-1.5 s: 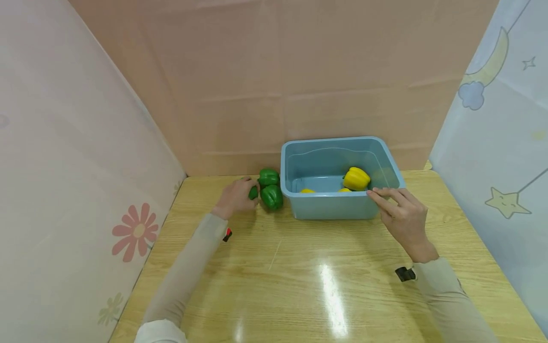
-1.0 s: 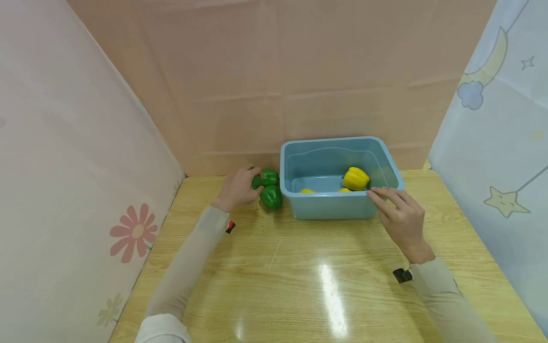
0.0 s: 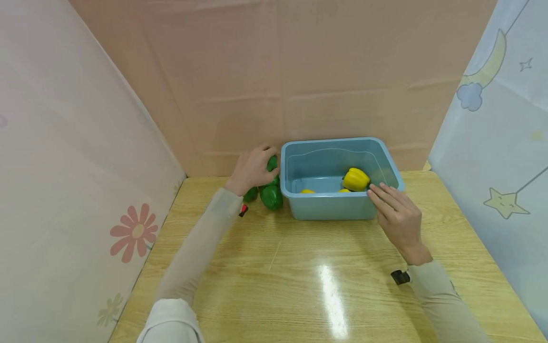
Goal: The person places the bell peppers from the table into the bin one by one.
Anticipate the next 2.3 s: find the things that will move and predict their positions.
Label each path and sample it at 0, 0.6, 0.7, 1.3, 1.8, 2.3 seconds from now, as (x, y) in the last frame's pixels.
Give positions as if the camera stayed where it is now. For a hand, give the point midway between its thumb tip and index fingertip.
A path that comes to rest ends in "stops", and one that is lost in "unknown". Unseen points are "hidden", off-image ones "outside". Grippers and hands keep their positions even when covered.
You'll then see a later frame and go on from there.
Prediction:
green bell pepper: (271, 163) (280, 154) (281, 153) (287, 148) (294, 143) (302, 139)
left hand: (281, 165) (291, 156) (292, 155) (298, 150) (305, 144) (312, 141)

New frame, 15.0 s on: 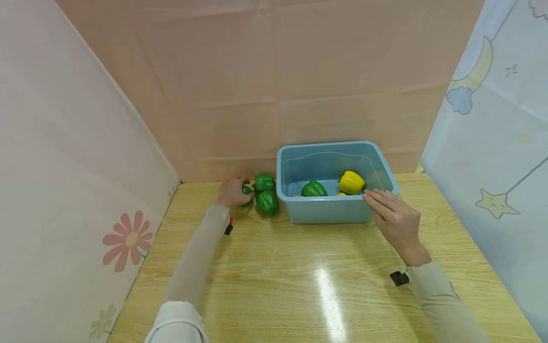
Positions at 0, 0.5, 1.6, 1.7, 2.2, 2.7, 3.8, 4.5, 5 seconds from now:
green bell pepper: (245, 194) (246, 192) (244, 192) (244, 192) (240, 188) (242, 184) (247, 176) (248, 172) (252, 168)
left hand: (254, 189) (255, 192) (253, 194) (253, 193) (250, 190) (253, 186) (258, 177) (260, 171) (265, 167)

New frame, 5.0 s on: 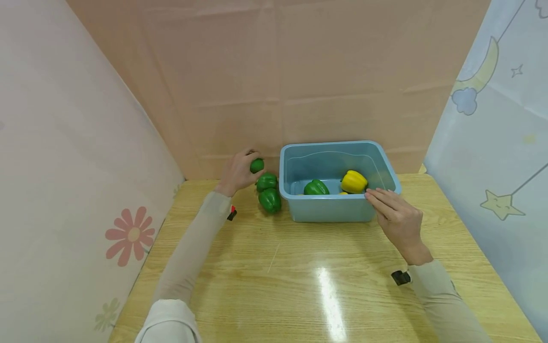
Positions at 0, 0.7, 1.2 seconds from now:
green bell pepper: (255, 166) (262, 160) (269, 156)
left hand: (268, 165) (276, 159) (282, 155)

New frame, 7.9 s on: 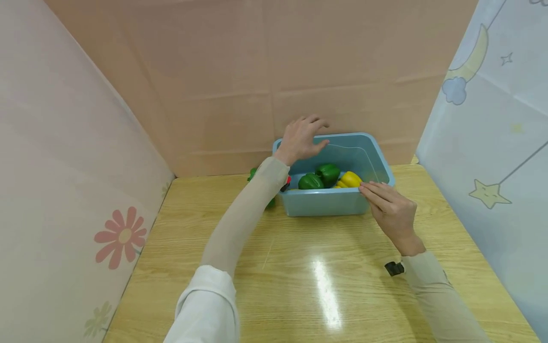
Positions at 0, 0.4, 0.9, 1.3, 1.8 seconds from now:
left hand: (334, 133) (329, 135) (324, 139) (316, 142) (307, 147)

